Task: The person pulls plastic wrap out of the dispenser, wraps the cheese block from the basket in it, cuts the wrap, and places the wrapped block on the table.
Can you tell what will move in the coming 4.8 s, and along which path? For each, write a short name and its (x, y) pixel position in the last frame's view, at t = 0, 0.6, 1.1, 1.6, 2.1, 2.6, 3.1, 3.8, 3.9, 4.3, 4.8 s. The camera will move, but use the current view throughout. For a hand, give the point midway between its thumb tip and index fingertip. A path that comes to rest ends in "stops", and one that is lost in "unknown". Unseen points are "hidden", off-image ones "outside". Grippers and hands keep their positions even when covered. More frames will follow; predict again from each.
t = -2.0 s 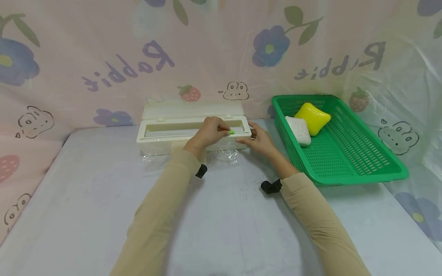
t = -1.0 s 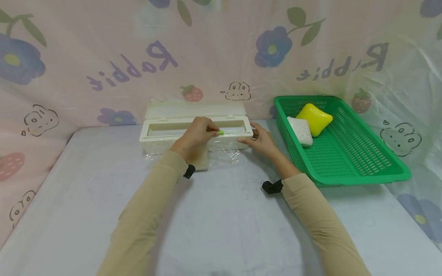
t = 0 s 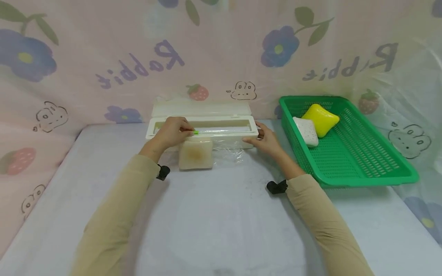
green slide cutter: (195, 133) (165, 134) (158, 134) (150, 134) stops
left hand: (194, 132) (163, 133) (156, 134) (148, 134) (157, 132) (160, 139) (160, 151) (184, 170) (184, 169) (187, 169) (187, 159)
right hand: (252, 130) (251, 129) (252, 129) (252, 130) (253, 132) (257, 131) (216, 137) (200, 142) (200, 143) (202, 146) (210, 145)

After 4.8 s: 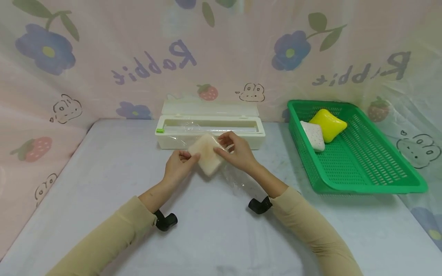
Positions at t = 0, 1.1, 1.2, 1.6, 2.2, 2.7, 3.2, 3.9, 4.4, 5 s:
cream speckled cheese block: (208, 154) (213, 178) (214, 179) (212, 177) (213, 172) (214, 168) stops
clear plastic wrap sheet: (210, 155) (216, 184) (217, 185) (215, 184) (216, 182) (216, 179) (217, 182) (219, 182) (218, 181) (217, 172)
left hand: (195, 156) (206, 166) (207, 166) (208, 158) (211, 155) (210, 148) (211, 155) (213, 165) (206, 173) (215, 170)
right hand: (218, 144) (222, 169) (223, 170) (222, 161) (221, 156) (223, 148) (225, 152) (226, 162) (227, 172) (222, 174)

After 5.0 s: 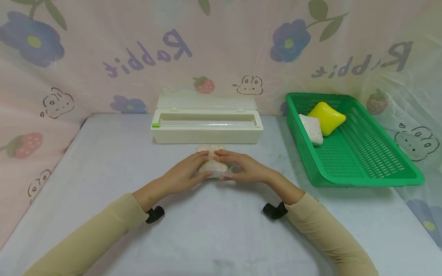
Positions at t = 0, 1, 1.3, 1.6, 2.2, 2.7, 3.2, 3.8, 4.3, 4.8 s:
clear plastic wrap sheet: (214, 168) (212, 163) (213, 163) (213, 164) (213, 164) (213, 163) (215, 161) (215, 157) (213, 159) (206, 157)
left hand: (212, 166) (212, 159) (210, 159) (210, 162) (210, 163) (218, 174) (213, 164) (206, 151) (207, 156) (196, 149)
right hand: (219, 169) (221, 160) (226, 156) (221, 160) (220, 163) (222, 150) (226, 155) (226, 150) (224, 152) (222, 151)

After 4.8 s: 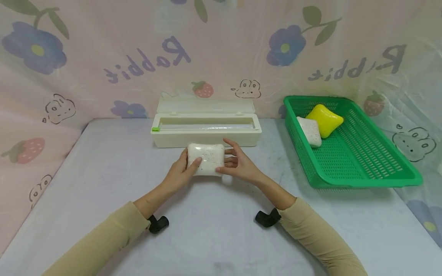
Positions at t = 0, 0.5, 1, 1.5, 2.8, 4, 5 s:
cream speckled cheese block: (206, 159) (194, 158) (175, 160) (155, 162) (107, 162) (95, 162) (91, 163)
clear plastic wrap sheet: (206, 159) (194, 158) (175, 160) (155, 162) (107, 162) (95, 162) (91, 163)
left hand: (196, 152) (181, 148) (162, 148) (139, 149) (90, 151) (70, 147) (129, 136)
right hand: (222, 154) (209, 157) (191, 159) (170, 160) (121, 159) (122, 164) (167, 150)

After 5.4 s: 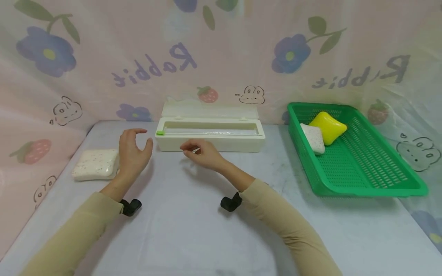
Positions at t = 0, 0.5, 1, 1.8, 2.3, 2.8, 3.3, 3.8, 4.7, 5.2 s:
left hand: (148, 136) (171, 130) (185, 131) (188, 130) (190, 133) (189, 134) (190, 130) (190, 127) (188, 137) (185, 130)
right hand: (184, 151) (203, 145) (221, 140) (242, 132) (243, 135) (244, 134) (246, 131) (249, 127) stops

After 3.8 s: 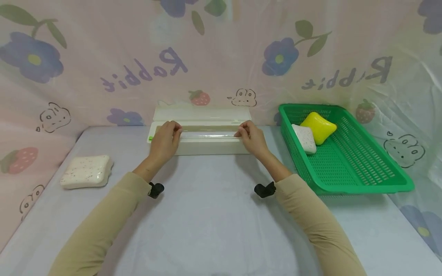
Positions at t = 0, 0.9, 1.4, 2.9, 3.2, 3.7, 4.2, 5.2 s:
clear plastic wrap length: (209, 135) (209, 135) (207, 134) (205, 123) (205, 122) (204, 117) (205, 111) (207, 93)
left hand: (182, 130) (180, 140) (177, 134) (168, 114) (166, 111) (162, 103) (158, 91) (144, 57)
right hand: (241, 129) (238, 132) (240, 130) (247, 116) (249, 112) (254, 105) (259, 95) (276, 64)

